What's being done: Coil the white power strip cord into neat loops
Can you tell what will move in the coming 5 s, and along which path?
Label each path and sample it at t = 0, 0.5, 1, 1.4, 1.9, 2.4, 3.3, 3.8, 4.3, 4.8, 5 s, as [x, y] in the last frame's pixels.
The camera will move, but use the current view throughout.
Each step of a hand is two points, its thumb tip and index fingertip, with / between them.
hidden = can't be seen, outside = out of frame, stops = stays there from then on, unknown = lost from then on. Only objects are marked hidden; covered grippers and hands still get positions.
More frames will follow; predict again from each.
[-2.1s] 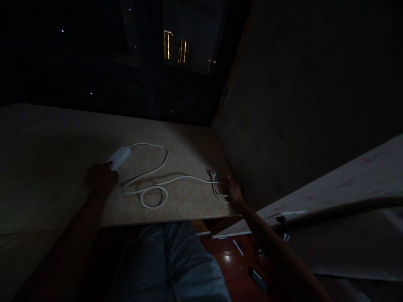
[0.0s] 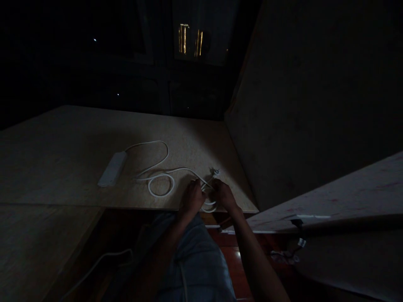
white power strip with cord: [184, 169] [191, 168] [188, 165] [187, 169] [185, 170] [182, 172] [185, 184] [173, 177] [145, 179] [141, 184] [140, 171]
left hand: [202, 193]/[201, 183] [202, 188]/[199, 187] [194, 185]/[192, 180] [196, 192]/[189, 186] [203, 200]/[202, 195] [199, 201]/[200, 193] [196, 185]/[198, 183] [148, 176]/[167, 179] [116, 186]/[139, 185] [104, 188]/[120, 173] [120, 188]/[129, 173]
right hand: [213, 192]/[210, 188] [211, 187]/[211, 188] [215, 177]/[214, 175] [232, 173]/[227, 168] [217, 193]/[218, 180] [201, 204]/[195, 196] [206, 179]/[201, 174] [200, 179]/[203, 167] [178, 177]/[178, 170] [174, 166]/[175, 169] [167, 165]/[171, 166]

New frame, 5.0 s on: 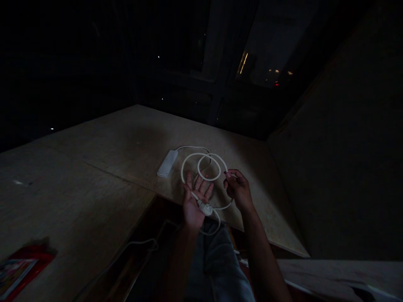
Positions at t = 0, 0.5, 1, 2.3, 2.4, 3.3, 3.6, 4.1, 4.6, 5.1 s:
white power strip with cord: [200, 172] [205, 182] [204, 183] [230, 172] [231, 169] [223, 164] [219, 169] stops
left hand: [183, 182]/[189, 170] [198, 186]/[197, 174] unknown
right hand: [227, 174]/[226, 174] [225, 189]/[221, 191] [224, 204]/[221, 191] [245, 150]/[244, 155] [242, 148]/[244, 156] [235, 156]/[235, 150] [236, 157]/[233, 153] [226, 165]/[222, 166] [225, 173]/[227, 168] [230, 165]/[229, 163]

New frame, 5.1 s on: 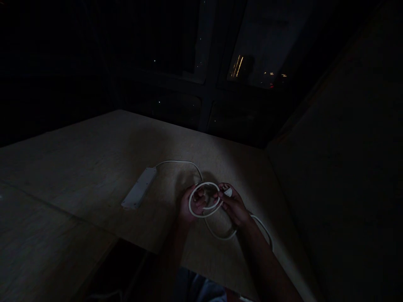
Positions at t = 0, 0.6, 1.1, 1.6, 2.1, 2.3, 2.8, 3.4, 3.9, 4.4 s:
white power strip with cord: [204, 200] [203, 198] [204, 196] [204, 193] [204, 195] [205, 195] [206, 197] [211, 190] [218, 185] [203, 178]
left hand: [196, 185]/[199, 190] [185, 184]/[194, 181] [188, 187]/[193, 178] [188, 181]/[197, 183] [190, 180]/[192, 193] [191, 180]/[193, 192] [196, 184]/[196, 190] [200, 192]/[204, 185] [224, 205]/[220, 191] [204, 187]/[207, 187]
right hand: [219, 194]/[220, 187] [221, 202]/[217, 184] [223, 197]/[219, 185] [223, 195]/[222, 183] [219, 190]/[223, 182] [218, 193]/[222, 183] [217, 199]/[222, 182] [219, 190]/[221, 192] [218, 188]/[215, 192] [215, 193]/[212, 193]

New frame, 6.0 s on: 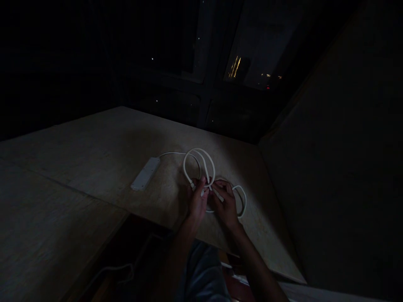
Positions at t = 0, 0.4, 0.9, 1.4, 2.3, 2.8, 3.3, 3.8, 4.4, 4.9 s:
white power strip with cord: [201, 172] [192, 169] [174, 156] [160, 158] [219, 211] [219, 237] [224, 227] [217, 223] [214, 219] [211, 215]
left hand: [205, 178]/[202, 185] [192, 169]/[186, 176] [133, 134]/[130, 134] unknown
right hand: [213, 193]/[208, 184] [224, 204]/[235, 188] [244, 200]/[250, 194] [231, 196]/[234, 185] [254, 221]/[263, 196] [218, 232]/[218, 188] [222, 214]/[214, 197] [226, 207]/[221, 203] [213, 233]/[207, 220] [206, 217]/[200, 199]

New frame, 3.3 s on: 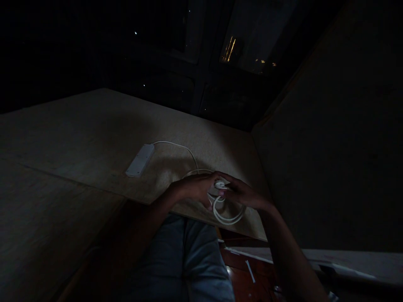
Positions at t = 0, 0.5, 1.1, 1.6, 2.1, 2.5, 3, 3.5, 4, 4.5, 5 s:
white power strip with cord: [220, 206] [214, 203] [211, 199] [208, 196] [207, 198] [204, 201] [200, 204] [192, 186] [201, 178] [202, 172] [204, 173]
left hand: [211, 208]/[224, 182] [180, 199]/[167, 194] [189, 198]/[191, 185] [198, 192]/[202, 189] [202, 175]/[209, 191] [206, 185]/[205, 196] [210, 189]/[210, 193] [196, 168]/[194, 174] [186, 168]/[184, 171] [182, 167]/[180, 173] [189, 176]/[194, 180]
right hand: [219, 194]/[211, 180] [223, 188]/[218, 185] [211, 210]/[204, 200] [203, 197]/[197, 182] [202, 197]/[196, 189] [199, 198]/[191, 184] [203, 207]/[190, 183] [215, 192]/[214, 192] [228, 168]/[220, 170] [223, 179]/[215, 175] [215, 172]/[214, 168]

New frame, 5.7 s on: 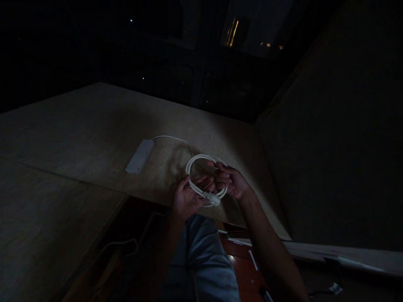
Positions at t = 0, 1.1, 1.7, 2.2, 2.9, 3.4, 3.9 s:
white power strip with cord: [206, 180] [200, 168] [209, 176] [217, 177] [225, 191] [227, 199] [220, 197]
left hand: [190, 176]/[203, 176] [177, 164]/[184, 177] [197, 176]/[204, 176] [199, 183]/[200, 180] [202, 180]/[205, 180] [213, 180]/[222, 188] [209, 178]/[213, 187]
right hand: [217, 167]/[210, 164] [225, 175]/[213, 171] [224, 164]/[220, 167] [226, 163]/[224, 166] [230, 173]/[228, 177] [215, 185]/[220, 188] [212, 185]/[205, 181]

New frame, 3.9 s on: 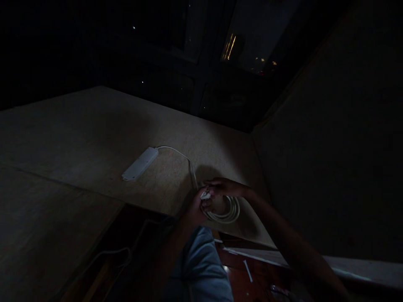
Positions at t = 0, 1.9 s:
white power strip with cord: [219, 206] [209, 190]
left hand: [207, 186]/[211, 195] [190, 180]/[200, 188]
right hand: [210, 193]/[204, 189] [215, 171]/[212, 178]

